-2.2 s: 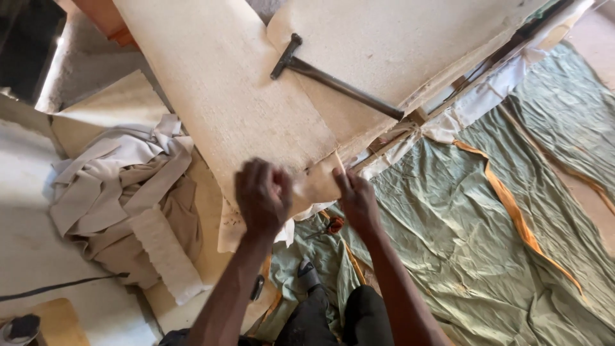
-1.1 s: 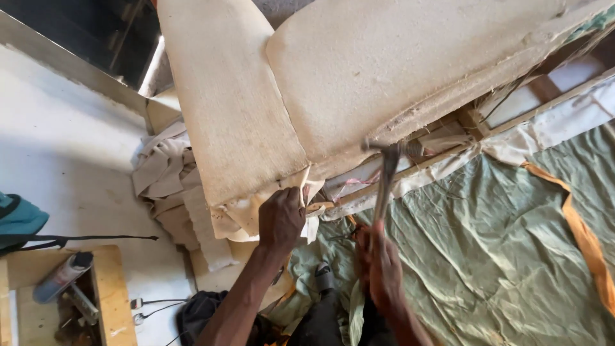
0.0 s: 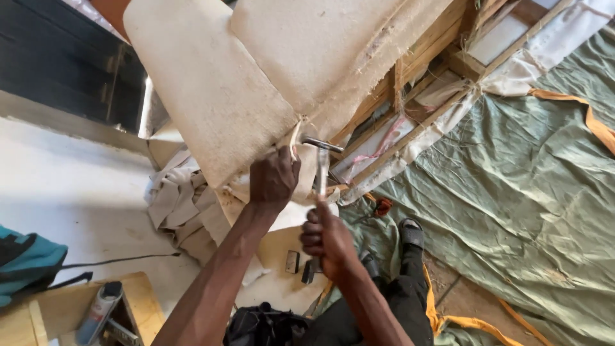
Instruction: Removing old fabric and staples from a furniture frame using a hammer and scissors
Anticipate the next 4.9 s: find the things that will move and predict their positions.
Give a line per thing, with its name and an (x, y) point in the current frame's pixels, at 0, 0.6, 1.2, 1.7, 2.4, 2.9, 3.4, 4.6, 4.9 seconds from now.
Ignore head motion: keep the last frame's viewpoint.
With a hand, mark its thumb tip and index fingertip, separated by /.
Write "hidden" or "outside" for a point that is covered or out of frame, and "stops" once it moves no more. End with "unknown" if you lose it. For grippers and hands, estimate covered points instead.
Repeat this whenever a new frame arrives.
metal hammer: (320, 192) (375, 197) (439, 216) (386, 201) (329, 172) (281, 97) (253, 75) (245, 68) (243, 68)
cream upholstery fabric flap: (293, 168) (290, 165) (288, 167) (259, 174) (253, 182) (270, 176) (281, 165) (255, 170) (259, 167)
left hand: (296, 152)/(288, 163) (292, 154)/(287, 166) (291, 155)/(288, 172) (287, 183)/(289, 195) (241, 209)/(257, 204) (241, 203)/(249, 205) (257, 192)/(275, 181) (206, 216)/(234, 200) (202, 186)/(231, 176)
right hand: (323, 197)/(322, 225) (375, 207)/(368, 229) (431, 213)/(411, 226) (379, 220)/(374, 240) (344, 199)/(376, 211) (296, 108)/(314, 111) (263, 83)/(273, 70) (248, 79)/(265, 65) (247, 77)/(264, 65)

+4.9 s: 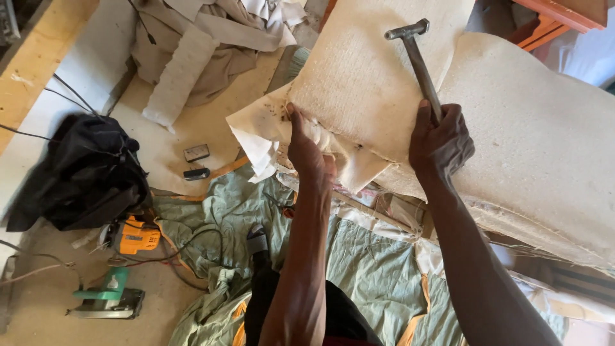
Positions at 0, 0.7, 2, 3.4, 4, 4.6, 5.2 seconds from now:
metal hammer: (425, 82) (423, 86) (425, 89) (419, 81) (422, 94) stops
cream upholstery fabric flap: (334, 152) (340, 166) (320, 147) (326, 150) (324, 147) (329, 149) (314, 149)
left hand: (292, 101)/(303, 112) (323, 112)/(318, 135) (262, 103)/(288, 92) (288, 115)/(299, 122) (315, 133)/(311, 130) (304, 132)/(310, 137) (290, 105)/(306, 116)
right hand: (425, 102)/(439, 113) (423, 106)/(436, 119) (423, 107)/(435, 119) (412, 105)/(429, 101) (302, 64)/(315, 60) (304, 62)/(312, 57) (315, 62)/(324, 62)

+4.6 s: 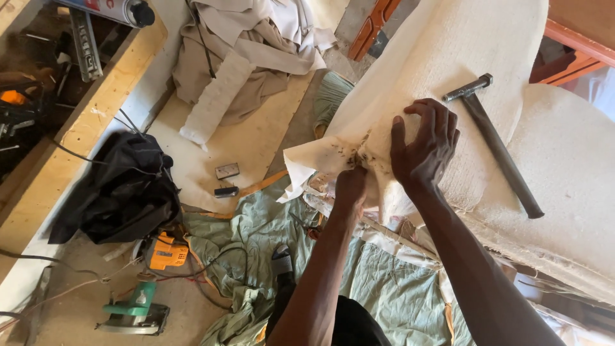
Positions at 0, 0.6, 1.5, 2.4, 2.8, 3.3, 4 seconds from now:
metal hammer: (495, 144) (495, 144) (495, 144) (495, 144) (495, 144) (495, 144) (465, 287)
cream upholstery fabric flap: (389, 187) (385, 192) (391, 197) (389, 200) (413, 207) (429, 198) (443, 203)
left hand: (366, 171)/(368, 175) (367, 151)/(375, 158) (391, 179)/(382, 176) (371, 191)/(360, 178) (397, 197)/(357, 178) (436, 194)/(439, 191) (482, 197)/(446, 181)
right hand: (396, 119)/(405, 114) (404, 117)/(414, 117) (405, 116)/(417, 117) (464, 228)/(439, 240) (455, 218)/(438, 225) (486, 220)/(466, 226) (459, 296)/(428, 282)

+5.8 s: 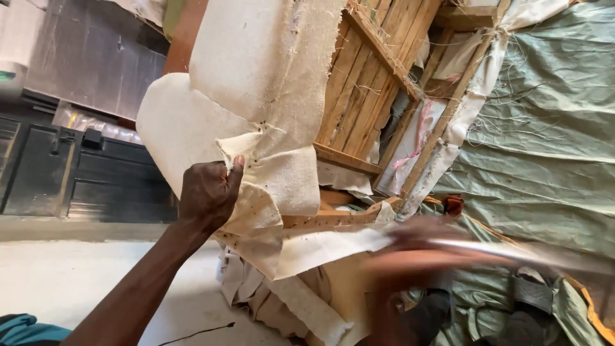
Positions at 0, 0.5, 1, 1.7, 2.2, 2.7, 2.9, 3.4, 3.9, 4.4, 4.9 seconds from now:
metal hammer: (529, 257) (585, 236) (448, 237) (325, 238) (586, 226) (508, 241) (473, 248) (546, 179) (358, 218) (422, 215) (381, 102)
cream upholstery fabric flap: (267, 183) (271, 174) (268, 172) (279, 163) (271, 175) (265, 172) (264, 170) (260, 164) (281, 157) (270, 148) (256, 158)
left hand: (242, 156)/(217, 192) (244, 159)/(222, 197) (241, 161)/(219, 197) (267, 179)/(248, 167) (242, 151)/(211, 169) (234, 149)/(206, 167) (235, 142)/(206, 162) (231, 133)/(200, 156) (275, 186)/(264, 194) (267, 158)/(278, 157) (245, 156)/(246, 160)
right hand: (421, 265)/(415, 248) (515, 222)/(488, 230) (600, 196)/(569, 207) (313, 254)/(327, 281) (529, 208)/(510, 250) (496, 189)/(482, 205) (403, 255)/(396, 235) (505, 162)/(505, 179) (341, 232)/(350, 249) (407, 234)/(418, 258) (383, 151)/(412, 183)

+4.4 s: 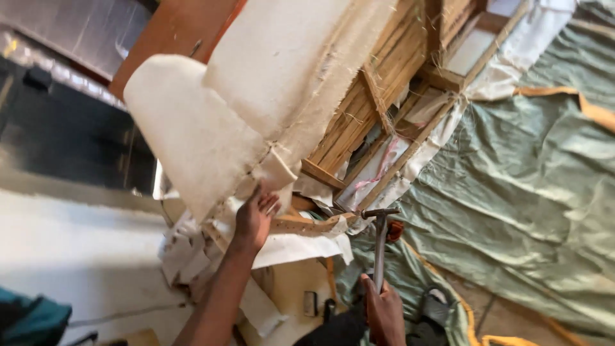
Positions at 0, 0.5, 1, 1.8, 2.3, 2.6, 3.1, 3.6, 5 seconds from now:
metal hammer: (379, 261) (385, 188) (265, 84) (249, 79) stops
cream upholstery fabric flap: (269, 178) (263, 186) (285, 193) (271, 179) (267, 179) (271, 184) (278, 178) (270, 167) (240, 153)
left hand: (266, 188)/(272, 185) (249, 183)/(244, 183) (270, 199)/(267, 197) (224, 169)/(246, 181) (232, 163)/(252, 169) (264, 163)/(270, 186) (263, 160)/(290, 166) (286, 128)/(292, 137) (212, 113)/(202, 116)
right hand: (365, 274)/(369, 295) (370, 222)/(385, 251) (266, 102)/(290, 102) (255, 76)/(255, 61) (258, 78)/(255, 61) stops

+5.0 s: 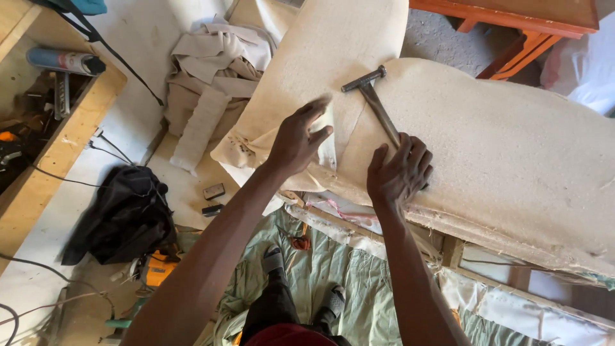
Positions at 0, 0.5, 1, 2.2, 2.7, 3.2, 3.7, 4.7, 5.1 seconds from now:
cream upholstery fabric flap: (307, 154) (283, 174) (269, 170) (262, 165) (246, 168) (254, 171) (233, 168) (278, 152) (262, 119)
left hand: (334, 131)/(329, 115) (302, 230)/(303, 230) (231, 139)/(249, 151) (241, 143)/(253, 148) (239, 133)/(256, 145) (249, 148)/(259, 150) (237, 137)/(234, 140) (256, 97)/(259, 109) (236, 96)/(238, 108)
right hand: (384, 148)/(400, 138) (379, 140)/(398, 136) (369, 136)/(388, 133) (276, 109)/(280, 108) (279, 98)/(285, 103) (278, 99)/(279, 102) (295, 75)/(293, 79) (300, 190)/(326, 165) (303, 106)/(302, 107)

